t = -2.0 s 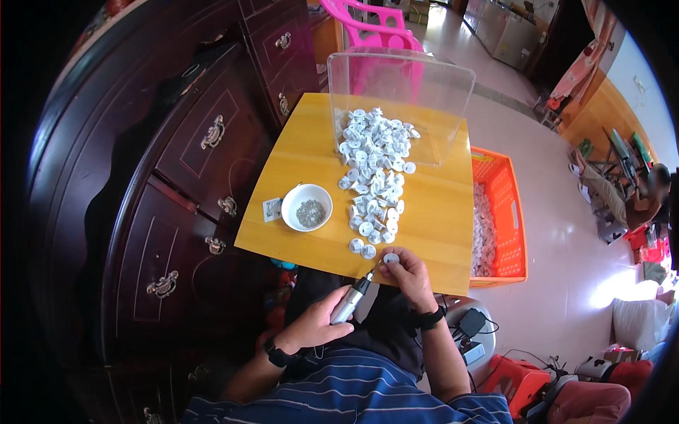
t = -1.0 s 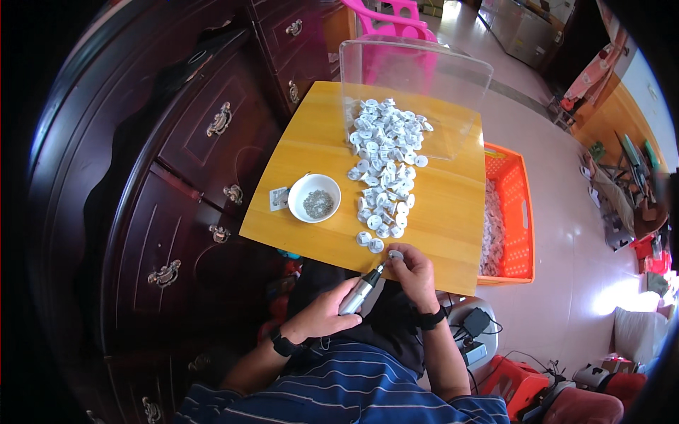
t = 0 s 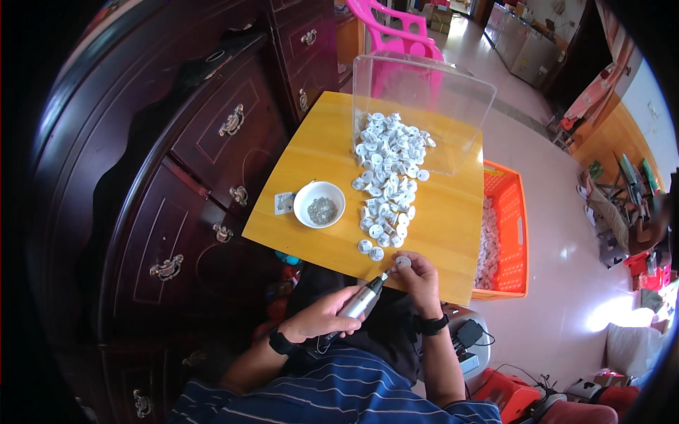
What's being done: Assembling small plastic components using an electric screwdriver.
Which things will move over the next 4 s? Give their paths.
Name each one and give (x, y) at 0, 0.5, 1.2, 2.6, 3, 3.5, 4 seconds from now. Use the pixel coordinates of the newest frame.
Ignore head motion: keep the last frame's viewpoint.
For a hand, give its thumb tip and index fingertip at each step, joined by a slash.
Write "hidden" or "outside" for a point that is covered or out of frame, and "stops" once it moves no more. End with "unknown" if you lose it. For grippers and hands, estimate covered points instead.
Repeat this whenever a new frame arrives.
silver electric screwdriver: (364, 298) (345, 301) (336, 310) (342, 295) (345, 300) (346, 303) (339, 297)
white round plastic component: (403, 262) (421, 251) (446, 233) stops
left hand: (360, 324)/(371, 292) (343, 332)/(352, 294) (334, 336)/(342, 301) (341, 326)/(349, 284) (344, 330)/(351, 288) (341, 334)/(353, 297) (338, 325)/(345, 285)
right hand: (399, 264)/(397, 253) (419, 232)/(423, 215) (317, 208)/(323, 204) (388, 253)/(385, 251) (382, 255)/(379, 253) (380, 263)/(379, 260) (377, 258)/(379, 248)

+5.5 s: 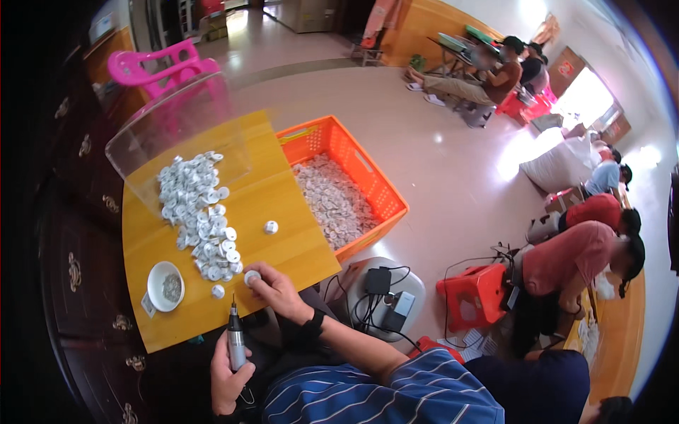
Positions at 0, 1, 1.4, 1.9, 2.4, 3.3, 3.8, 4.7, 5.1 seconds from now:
silver electric screwdriver: (236, 342) (259, 326) (258, 325) (259, 324) (259, 324) (258, 323) (258, 335) (254, 343) (251, 342)
white round plastic component: (251, 279) (268, 274) (267, 275) (267, 276) (266, 277) (270, 266) (285, 251) (313, 222) (313, 222)
small metal screw: (233, 293) (262, 281) (261, 282) hidden hidden hidden hidden hidden hidden
left hand: (253, 366)/(235, 330) (274, 351)/(257, 314) (274, 351)/(257, 314) (273, 350)/(257, 314) (270, 347)/(259, 315) (274, 349)/(260, 315) (276, 357)/(259, 327) (272, 362)/(251, 332) (269, 362)/(247, 331)
right hand: (252, 278)/(248, 272) (268, 276)/(263, 266) (266, 277)/(262, 269) (266, 277)/(261, 271) (266, 281)/(261, 273) (270, 266)/(266, 263) (300, 238)/(295, 219) (183, 276)/(185, 272) (177, 274)/(178, 272)

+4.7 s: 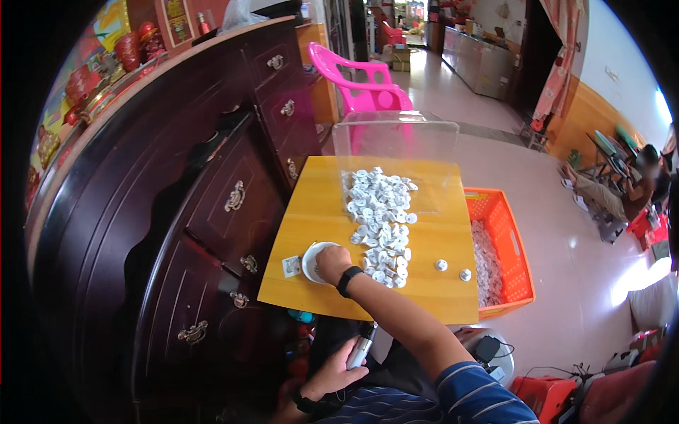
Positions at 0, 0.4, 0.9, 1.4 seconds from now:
small metal screw: hidden hidden (328, 261) (381, 296)
right hand: (322, 266)/(324, 263) (318, 261)/(318, 260) (329, 266)/(333, 263) (383, 289)/(381, 289)

